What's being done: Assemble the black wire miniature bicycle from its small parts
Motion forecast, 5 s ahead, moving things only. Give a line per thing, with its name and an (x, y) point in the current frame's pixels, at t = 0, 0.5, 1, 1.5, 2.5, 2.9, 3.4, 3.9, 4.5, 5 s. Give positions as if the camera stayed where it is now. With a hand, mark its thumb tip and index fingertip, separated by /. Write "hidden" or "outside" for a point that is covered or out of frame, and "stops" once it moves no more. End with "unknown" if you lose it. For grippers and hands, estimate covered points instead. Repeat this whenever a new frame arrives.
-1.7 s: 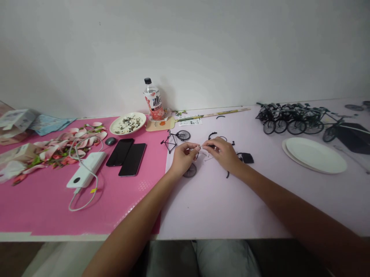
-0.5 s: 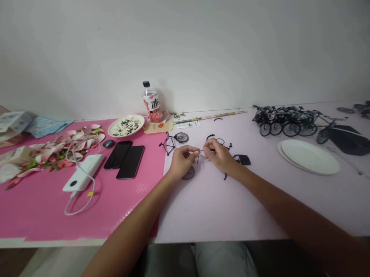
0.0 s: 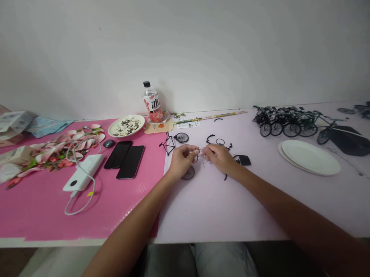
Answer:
black miniature bicycle frame with front wheel: (171, 142) (171, 142) (171, 142) (173, 141) (177, 138) (185, 141) (193, 143) stops
small black bicycle crank part: (194, 153) (193, 154) (196, 152) (201, 146) (200, 146) (203, 143) (198, 152) stops
left hand: (201, 151)/(198, 151) (198, 156)/(196, 147) (194, 146)/(192, 143) unknown
right hand: (204, 148)/(206, 158) (201, 159)/(206, 156) (199, 156)/(204, 155) (203, 152)/(214, 152) (203, 152)/(212, 152) (205, 148)/(216, 148) (201, 151)/(213, 151) stops

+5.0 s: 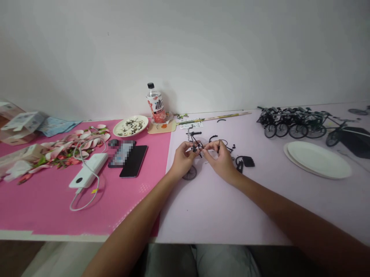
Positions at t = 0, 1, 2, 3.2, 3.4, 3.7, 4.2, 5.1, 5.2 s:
right hand: (205, 151)/(216, 152) (204, 151)/(215, 152) (205, 151)/(216, 152) (204, 152)/(211, 154) (204, 152)/(210, 154) stops

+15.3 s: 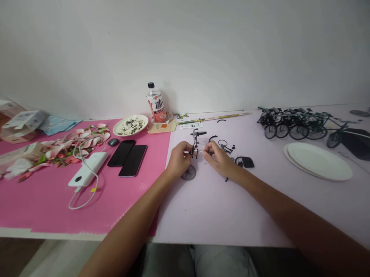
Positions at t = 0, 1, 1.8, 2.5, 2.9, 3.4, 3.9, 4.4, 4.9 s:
left hand: (191, 154)/(192, 152) (195, 150)/(194, 149) (195, 148)/(194, 144) stops
right hand: (203, 153)/(205, 153) (203, 152)/(208, 155) (207, 148)/(211, 150) (208, 148)/(211, 150) (209, 144)/(213, 153) (208, 146)/(212, 150) (207, 147)/(210, 148) (206, 146)/(210, 150) (206, 146)/(213, 153)

